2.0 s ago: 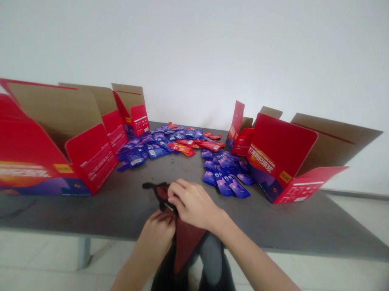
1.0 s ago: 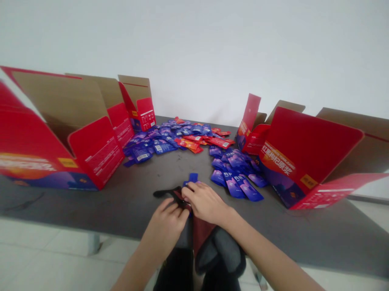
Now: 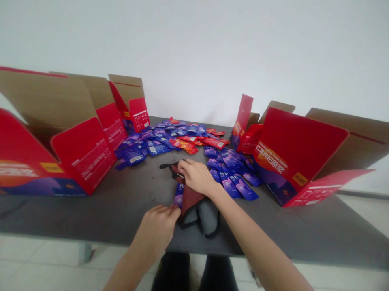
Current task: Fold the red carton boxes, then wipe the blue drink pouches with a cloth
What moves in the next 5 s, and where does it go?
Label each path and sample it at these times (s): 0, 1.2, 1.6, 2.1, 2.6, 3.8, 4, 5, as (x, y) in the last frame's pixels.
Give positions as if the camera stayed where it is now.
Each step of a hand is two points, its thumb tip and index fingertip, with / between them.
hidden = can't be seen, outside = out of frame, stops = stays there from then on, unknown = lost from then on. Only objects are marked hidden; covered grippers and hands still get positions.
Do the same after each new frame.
maroon and gray cloth: (196, 202) (194, 196) (221, 196) (255, 204) (244, 203) (201, 212) (208, 245) (201, 208)
blue drink pouch: (179, 196) (180, 201) (192, 200) (194, 191) (192, 198) (183, 201) (190, 186) (184, 200)
left hand: (169, 213)/(178, 217) (173, 206)/(178, 211) (176, 208)/(174, 201) (189, 213)/(197, 209) (173, 200)/(171, 198) (175, 222)/(182, 224) (177, 224)/(184, 225) (179, 223)/(187, 221)
right hand: (183, 171)/(181, 172) (186, 167)/(183, 166) (217, 151)/(214, 154) (262, 151)/(258, 152) (251, 157)/(245, 158) (187, 177)/(183, 179) (184, 208)/(179, 207) (187, 183)/(183, 181)

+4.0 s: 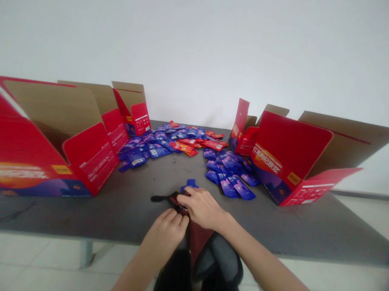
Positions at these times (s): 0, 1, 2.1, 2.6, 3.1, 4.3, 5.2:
maroon and gray cloth: (207, 242) (201, 208) (211, 243) (210, 195) (249, 204) (288, 223) (347, 274)
blue drink pouch: (190, 187) (185, 200) (195, 185) (193, 194) (193, 202) (197, 225) (262, 195)
left hand: (178, 223)/(184, 224) (180, 222)/(187, 220) (179, 220)/(186, 222) (180, 207)/(183, 211) (182, 218)/(188, 200) (184, 249)/(206, 233) (269, 205)/(262, 187)
right hand: (184, 207)/(179, 207) (187, 184)/(183, 182) (187, 202)/(180, 199) (208, 158)/(203, 160) (256, 163)/(251, 164) (304, 187)/(298, 185) (374, 246)/(369, 241)

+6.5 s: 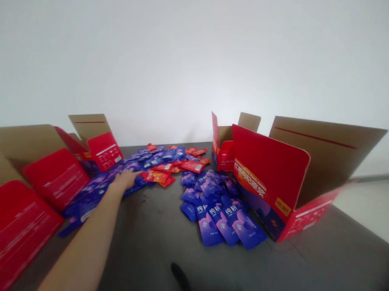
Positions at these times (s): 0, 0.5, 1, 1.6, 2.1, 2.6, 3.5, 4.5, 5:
blue drink pouch: (130, 170) (131, 168) (140, 177) (150, 279) (141, 249) (148, 243) (148, 246) (136, 288) (153, 241)
left hand: (137, 176)/(141, 172) (135, 177)/(134, 179) (134, 182)/(132, 185) outside/(141, 269) outside outside outside outside outside

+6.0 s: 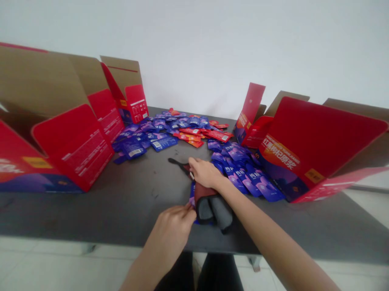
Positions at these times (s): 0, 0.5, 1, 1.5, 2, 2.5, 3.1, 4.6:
maroon and gray cloth: (208, 200) (217, 231) (219, 242) (220, 196) (255, 213) (219, 232) (215, 224) (307, 261)
blue drink pouch: (193, 198) (193, 198) (200, 177) (200, 192) (198, 200) (190, 200) (192, 204) (207, 191)
left hand: (188, 218)/(196, 222) (189, 220)/(198, 224) (187, 219)/(197, 223) (191, 210)/(196, 214) (184, 217)/(195, 205) (189, 223)/(200, 215) (191, 222)/(199, 227) (200, 208)/(208, 198)
right hand: (192, 171)/(190, 168) (189, 188)/(188, 186) (189, 192)/(189, 192) (216, 148)/(216, 152) (267, 163)/(270, 170) (193, 186)/(190, 183) (187, 183)/(185, 181) (322, 200)/(323, 204)

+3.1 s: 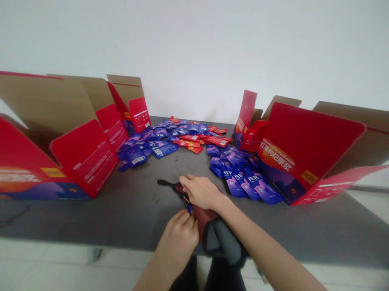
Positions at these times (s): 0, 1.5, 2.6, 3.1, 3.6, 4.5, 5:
maroon and gray cloth: (213, 226) (296, 258) (292, 252) hidden hidden (208, 246) (193, 212)
blue drink pouch: (190, 208) (205, 195) (220, 187) stops
blue drink pouch: (165, 150) (165, 150) (165, 150) (168, 149) (182, 159) (181, 200) (174, 198)
left hand: (189, 225)/(196, 229) (197, 211)/(205, 201) (226, 201)/(227, 191) (173, 156)/(168, 148) (182, 157)/(176, 162) (176, 217)/(181, 213) (165, 221)/(178, 219)
right hand: (185, 187)/(183, 185) (308, 198)/(311, 203) (307, 214)/(310, 218) unknown

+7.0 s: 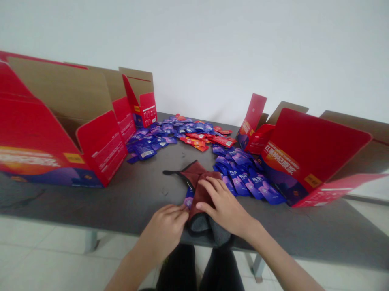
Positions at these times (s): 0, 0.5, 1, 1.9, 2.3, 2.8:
maroon and gray cloth: (202, 202) (200, 195) (201, 216) (258, 140) (218, 209) (220, 186)
blue drink pouch: (189, 198) (188, 199) (196, 179) (197, 200) (197, 204) (198, 209)
right hand: (197, 203)/(197, 183) (195, 188)/(197, 177) (194, 200)/(193, 198) (252, 87)/(253, 97) (188, 204)/(189, 187) (192, 169)/(192, 168)

